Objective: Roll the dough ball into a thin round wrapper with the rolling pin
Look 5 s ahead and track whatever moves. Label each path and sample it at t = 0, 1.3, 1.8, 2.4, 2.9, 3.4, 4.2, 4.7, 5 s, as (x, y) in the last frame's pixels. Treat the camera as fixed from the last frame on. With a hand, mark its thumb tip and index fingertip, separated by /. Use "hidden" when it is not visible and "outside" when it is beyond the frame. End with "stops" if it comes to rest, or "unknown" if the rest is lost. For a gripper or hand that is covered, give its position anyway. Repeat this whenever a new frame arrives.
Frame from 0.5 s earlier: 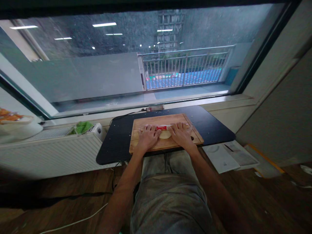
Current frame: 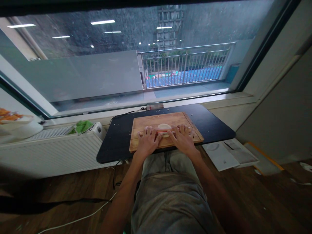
wooden rolling pin with red label: (166, 133) (164, 126) (164, 121) (164, 123) (166, 131) (164, 125) (165, 128) (165, 129) (165, 126)
left hand: (160, 135)/(158, 129) (159, 128)/(157, 126) (159, 124)/(157, 122) (159, 126)/(157, 123) (159, 132)/(157, 128) (160, 132)/(157, 124) stops
right hand: (169, 133)/(172, 126) (170, 126)/(169, 122) (169, 121)/(166, 119) (171, 124)/(169, 122) (175, 132)/(171, 127) (171, 122)/(168, 118) (173, 126)/(174, 124) (171, 126)/(171, 124) (169, 121)/(167, 119)

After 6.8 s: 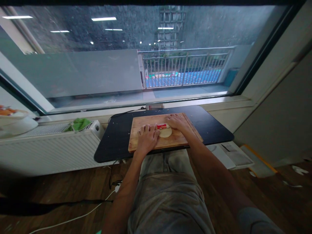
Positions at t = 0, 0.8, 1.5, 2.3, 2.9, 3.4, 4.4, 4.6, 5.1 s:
right hand: (168, 120)/(166, 119) (172, 128)/(172, 126) (165, 120)/(163, 118) (163, 126)/(165, 126) (158, 122)/(156, 119) (162, 129)/(163, 127) (158, 125)/(155, 119) (152, 124)/(153, 118) (154, 123)/(153, 119)

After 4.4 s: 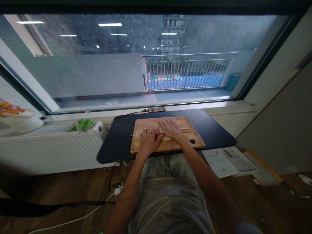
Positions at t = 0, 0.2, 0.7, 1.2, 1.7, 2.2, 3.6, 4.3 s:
right hand: (160, 127)/(157, 121) (154, 126)/(155, 121) (156, 126)/(155, 121) (158, 125)/(156, 123) (166, 130)/(164, 129) (172, 126)/(171, 127) (176, 128)/(175, 130) (176, 137)/(176, 132)

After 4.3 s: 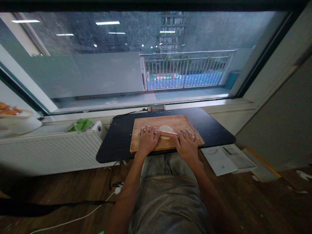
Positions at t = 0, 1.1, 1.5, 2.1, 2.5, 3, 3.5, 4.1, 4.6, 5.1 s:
left hand: (158, 132)/(156, 130) (160, 133)/(153, 128) (157, 128)/(152, 127) (155, 136)/(150, 132) (153, 132)/(150, 127) (153, 132)/(151, 127) (154, 134)/(151, 128) (154, 131)/(151, 126) (156, 135)/(152, 128) (159, 130)/(157, 126)
right hand: (176, 135)/(176, 131) (176, 133)/(179, 130) (173, 130)/(175, 126) (176, 134)/(180, 131) (177, 132)/(178, 129) (179, 134)/(177, 130) (179, 131)/(178, 129) (179, 131)/(178, 128) (179, 132)/(179, 131) (174, 129)/(173, 128)

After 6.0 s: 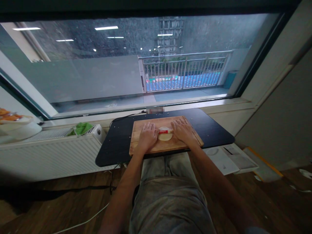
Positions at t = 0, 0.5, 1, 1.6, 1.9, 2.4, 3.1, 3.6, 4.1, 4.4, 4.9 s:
wooden rolling pin with red label: (166, 131) (168, 137) (167, 134) (169, 143) (168, 140) (167, 139) (167, 135) (167, 135) (167, 136) (167, 141) (165, 129)
left hand: (157, 129)/(155, 125) (156, 135)/(155, 132) (157, 132)/(156, 131) (159, 140)/(157, 134) (160, 139)/(158, 132) (161, 141)/(158, 132) (160, 131)/(159, 126) (159, 130)/(159, 124) (160, 134)/(159, 130) (158, 143)/(158, 138) (156, 131)/(156, 130)
right hand: (173, 126)/(171, 125) (177, 132)/(177, 134) (175, 126)/(174, 128) (178, 135)/(176, 134) (176, 131)/(175, 132) (176, 133)/(175, 133) (173, 128)/(172, 129) (172, 128)/(172, 126) (173, 131)/(173, 128) (172, 141)/(174, 138) (172, 129)/(172, 128)

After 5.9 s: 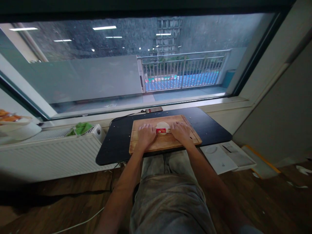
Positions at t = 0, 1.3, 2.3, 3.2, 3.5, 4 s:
left hand: (154, 127)/(152, 130) (154, 125)/(152, 129) (161, 121)/(159, 123) (160, 123)/(159, 126) (160, 127)/(159, 129) (158, 122)/(157, 123)
right hand: (173, 125)/(174, 127) (172, 125)/(172, 125) (166, 123)/(164, 122) (163, 125)/(163, 126) (162, 128)/(163, 128) (162, 121)/(162, 119)

